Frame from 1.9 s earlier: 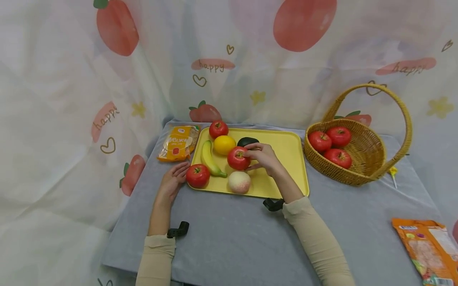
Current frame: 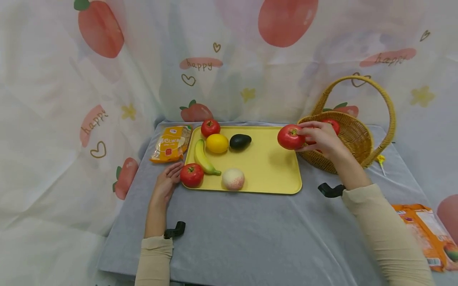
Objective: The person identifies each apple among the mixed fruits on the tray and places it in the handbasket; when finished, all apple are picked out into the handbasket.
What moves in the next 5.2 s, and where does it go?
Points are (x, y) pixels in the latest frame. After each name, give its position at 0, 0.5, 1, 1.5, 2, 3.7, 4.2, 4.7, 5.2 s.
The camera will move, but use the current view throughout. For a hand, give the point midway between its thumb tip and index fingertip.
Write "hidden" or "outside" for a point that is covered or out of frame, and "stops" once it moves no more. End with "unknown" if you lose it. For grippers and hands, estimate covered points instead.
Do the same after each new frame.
red apple: (291, 137) (308, 135) (322, 133) (333, 129) (345, 130) hidden (348, 142) stops
right hand: (304, 128) (322, 125) (336, 123) (346, 119) (357, 119) unknown

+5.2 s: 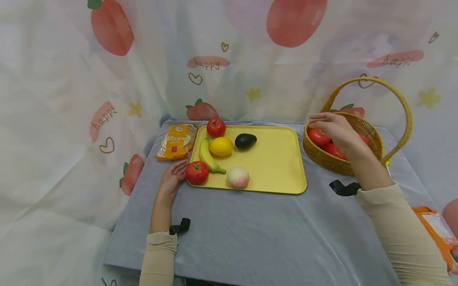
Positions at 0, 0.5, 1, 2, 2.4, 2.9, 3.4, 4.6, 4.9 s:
right hand: (316, 120) (289, 123) (261, 131) (219, 152) (212, 157) (206, 164) stops

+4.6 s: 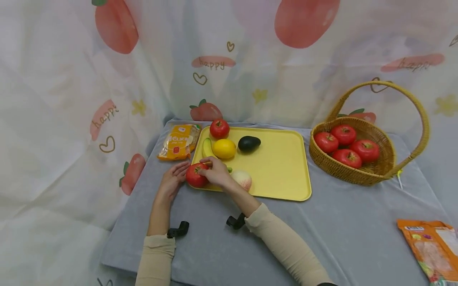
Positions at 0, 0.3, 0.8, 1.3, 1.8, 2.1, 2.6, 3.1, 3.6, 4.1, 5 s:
red apple: (198, 176) (197, 172) (209, 160) (227, 151) (251, 140) (262, 135) (276, 131) (290, 129) (306, 127) (322, 127) (335, 126)
right hand: (207, 165) (207, 163) (220, 151) (239, 142) (265, 130) (276, 126) (288, 123) (302, 119) (319, 116) (333, 116) (349, 116)

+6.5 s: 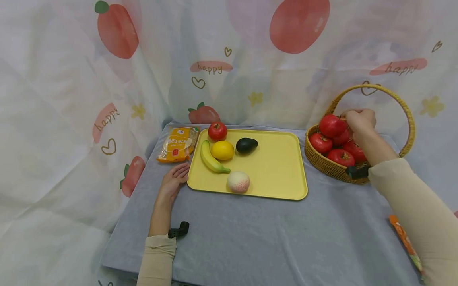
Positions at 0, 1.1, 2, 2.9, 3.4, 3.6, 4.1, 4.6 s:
right hand: (347, 114) (290, 109) (246, 116) (232, 125) (230, 129) (230, 128) (231, 123) (237, 121)

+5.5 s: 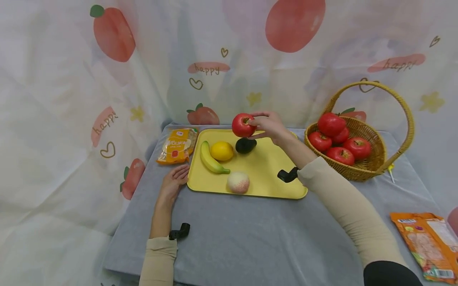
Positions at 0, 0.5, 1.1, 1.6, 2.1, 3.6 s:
red apple: (243, 126) (272, 124) (291, 125) (302, 127) (317, 130) hidden
right hand: (257, 120) (285, 118) (306, 118) (318, 120) (331, 122) unknown

